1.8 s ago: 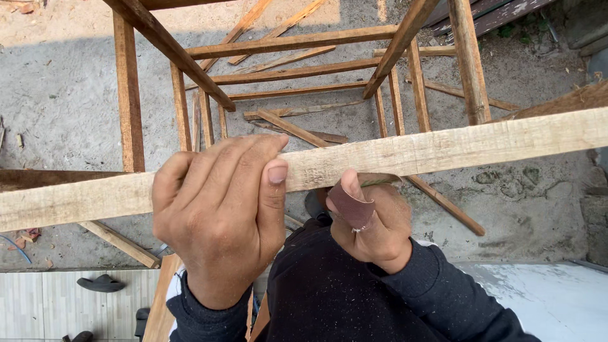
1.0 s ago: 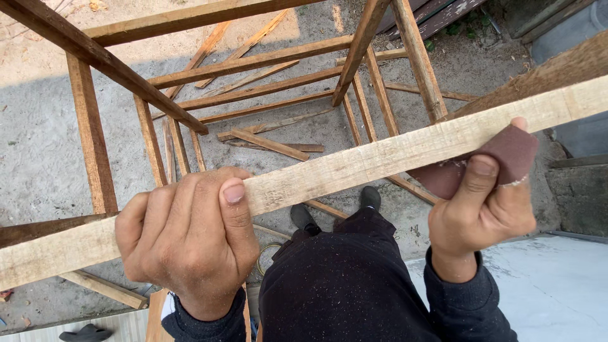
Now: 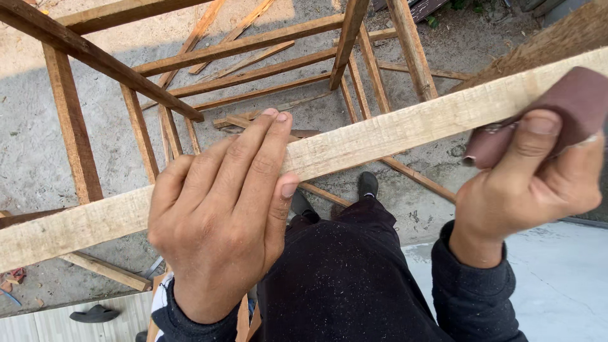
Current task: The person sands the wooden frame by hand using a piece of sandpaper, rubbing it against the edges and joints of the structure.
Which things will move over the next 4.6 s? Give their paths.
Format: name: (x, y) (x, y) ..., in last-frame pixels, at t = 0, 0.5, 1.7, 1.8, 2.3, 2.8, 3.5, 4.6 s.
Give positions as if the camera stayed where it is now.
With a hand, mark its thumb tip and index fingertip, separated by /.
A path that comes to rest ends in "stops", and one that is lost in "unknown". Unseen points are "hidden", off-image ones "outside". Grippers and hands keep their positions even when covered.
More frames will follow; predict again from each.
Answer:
maroon sandpaper piece: (546, 116) (544, 112) (448, 135) (551, 102) (519, 99) (434, 99) (372, 120) (426, 117)
left hand: (301, 162)/(287, 113) (299, 170)/(284, 122) (370, 171)/(369, 101) (371, 181)/(365, 109) (289, 192)/(266, 132) (286, 175)/(264, 111) (279, 192)/(253, 122) (234, 160)/(225, 114)
right hand: (506, 118)/(498, 110) (516, 126)/(499, 101) (447, 135)/(448, 116) (514, 116)/(500, 98) (481, 119)/(494, 116) (406, 116)/(408, 84) (374, 117)/(376, 88) (386, 135)/(395, 125)

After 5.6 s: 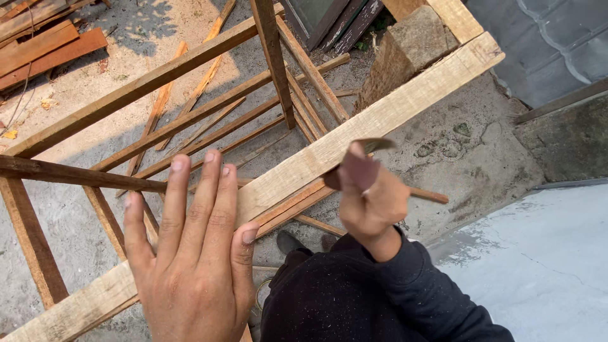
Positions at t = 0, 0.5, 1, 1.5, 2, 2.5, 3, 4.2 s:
maroon sandpaper piece: (358, 166) (369, 165) (461, 114) (451, 127) (425, 141) (478, 96) (455, 79) (419, 28)
left hand: (251, 224)/(232, 175) (334, 185)/(308, 133) (397, 177)/(362, 126) (423, 148)/(397, 108) (424, 164)/(394, 115) (408, 175)/(390, 129) (467, 130)/(437, 107) (451, 118)/(443, 95)
right hand: (348, 170)/(340, 160) (363, 156)/(369, 140) (435, 126)/(430, 115) (431, 133)/(433, 121) (416, 140)/(420, 129) (461, 108)/(454, 100) (467, 88)/(453, 69) (433, 43)/(414, 46)

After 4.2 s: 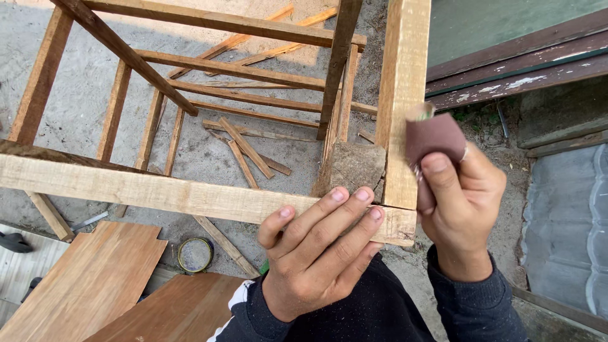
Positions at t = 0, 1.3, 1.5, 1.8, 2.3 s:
maroon sandpaper piece: (433, 141) (487, 68) (482, 136) (461, 201) (458, 158)
left hand: (378, 238)/(382, 214) (514, 185)/(456, 151) (524, 219)/(454, 157) (486, 259)/(438, 184) (458, 251)/(417, 197)
right hand: (433, 163)/(421, 153) (456, 114)/(441, 104) (453, 153)/(440, 152) (437, 216)/(427, 197) (447, 194)/(458, 173)

